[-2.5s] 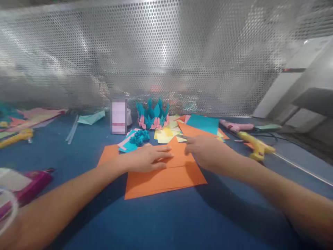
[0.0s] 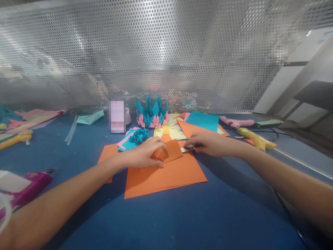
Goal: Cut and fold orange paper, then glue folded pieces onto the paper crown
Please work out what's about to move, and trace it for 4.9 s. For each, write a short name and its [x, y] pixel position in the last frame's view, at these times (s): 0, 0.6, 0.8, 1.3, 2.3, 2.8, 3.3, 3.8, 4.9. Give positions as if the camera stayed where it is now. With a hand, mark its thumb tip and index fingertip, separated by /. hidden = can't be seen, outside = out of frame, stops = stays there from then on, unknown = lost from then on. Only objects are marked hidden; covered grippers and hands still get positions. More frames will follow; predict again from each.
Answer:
yellow and black utility knife: [200, 147] [200, 148] [201, 149] [200, 150] [199, 148] [196, 152] [194, 154] [190, 155] [184, 159]
left hand: [165, 167]/[167, 156] [166, 164]/[175, 151] [165, 164]/[175, 150] unknown
right hand: [195, 148]/[186, 150] [191, 152]/[183, 153] [191, 153]/[183, 153] [191, 153]/[184, 155] [195, 149]/[184, 149] [188, 154]/[187, 155] [188, 155]/[186, 159] [184, 157]/[184, 160] [179, 158]/[178, 162]

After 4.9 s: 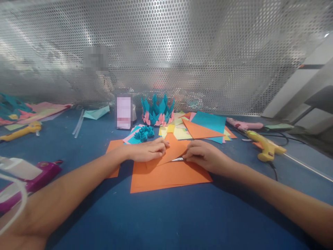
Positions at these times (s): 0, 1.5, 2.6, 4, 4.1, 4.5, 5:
yellow and black utility knife: [193, 158] [182, 160] [179, 162] [181, 166] [186, 164] [206, 138] [220, 145]
left hand: [162, 154]/[161, 158] [158, 153]/[161, 158] [158, 153]/[160, 158] [164, 157]/[168, 155] [165, 160]/[172, 150] [163, 159]/[172, 149] [163, 158]/[177, 145]
right hand: [186, 157]/[184, 160] [181, 160]/[179, 164] [178, 162]/[176, 166] [183, 166]/[181, 170] [188, 163]/[186, 167] [198, 137]/[195, 136] [188, 147]/[178, 138]

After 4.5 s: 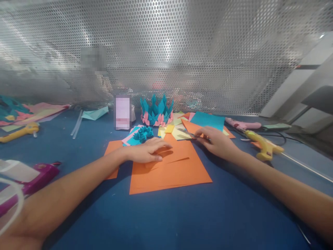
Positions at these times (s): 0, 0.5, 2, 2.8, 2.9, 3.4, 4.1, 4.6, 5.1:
yellow and black utility knife: [205, 138] [214, 144] stops
orange paper folded into a triangle: [173, 150] [175, 152] [201, 130] [204, 130] stops
orange paper strip: [165, 162] [163, 161] [119, 163] [120, 155] stops
orange paper sheet: [169, 170] [169, 170] [169, 170] [172, 165] [172, 165] [176, 162] [178, 160] [179, 162] [179, 158]
left hand: [162, 160]/[172, 149] [162, 159]/[176, 145] [128, 148]/[137, 155] [175, 161]/[174, 142] [175, 161]/[174, 143] [164, 144]/[169, 135] [167, 153]/[173, 158] [167, 150]/[172, 153] [171, 155]/[176, 156]
right hand: [197, 137]/[195, 137] [187, 148]/[177, 138] [197, 134]/[200, 118] [186, 152]/[181, 144] [187, 151]/[180, 143] [191, 146]/[194, 124] [198, 146]/[196, 142] [195, 151]/[188, 141] [199, 144]/[194, 137]

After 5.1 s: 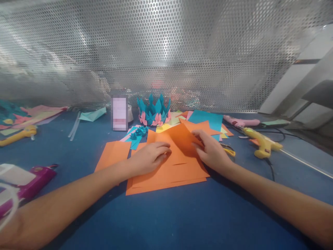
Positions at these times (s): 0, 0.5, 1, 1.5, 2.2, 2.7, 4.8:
orange paper sheet: [173, 157] [168, 159] [167, 159] [167, 161] [165, 160] [165, 160] [183, 170]
left hand: [167, 154]/[172, 155] [160, 154]/[161, 146] [152, 153]/[168, 151] [153, 154]/[167, 155] [153, 153]/[167, 155] [155, 155]/[169, 156] [176, 147]/[174, 143]
right hand: [195, 143]/[190, 136] [185, 157]/[176, 159] [189, 159]/[176, 162] [178, 165]/[170, 160] [181, 169]/[167, 161] [182, 168]/[169, 162] unknown

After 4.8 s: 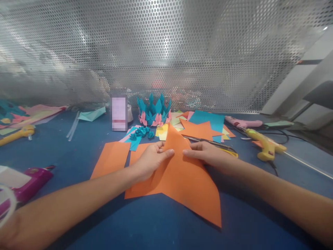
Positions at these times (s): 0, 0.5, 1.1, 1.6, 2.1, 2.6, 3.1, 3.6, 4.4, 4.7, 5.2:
left hand: [177, 150]/[175, 146] [180, 155]/[174, 144] [179, 158]/[171, 145] [178, 158]/[168, 147] [174, 148]/[168, 145] [177, 145]/[169, 141] [178, 149]/[170, 146] [179, 151]/[174, 150] [176, 152]/[178, 150] [177, 156]/[182, 148] [177, 159]/[184, 146]

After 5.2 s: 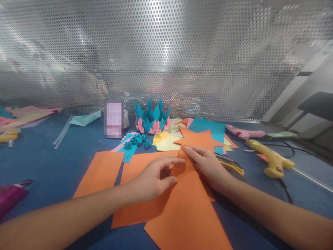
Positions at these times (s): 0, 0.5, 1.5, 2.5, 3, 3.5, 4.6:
orange paper sheet: [186, 201] [186, 201] [186, 201] [182, 196] [182, 196] [182, 196] [176, 194]
left hand: [176, 180]/[185, 163] [177, 181]/[187, 165] [174, 183]/[188, 165] [164, 169]/[169, 158] [164, 170]/[168, 161] [163, 170]/[169, 162] [168, 164]/[170, 158]
right hand: [184, 146]/[186, 157] [183, 148]/[183, 156] [188, 146]/[185, 149] [180, 164]/[172, 159] [178, 165]/[174, 167] [178, 166]/[170, 163] [185, 173]/[191, 177]

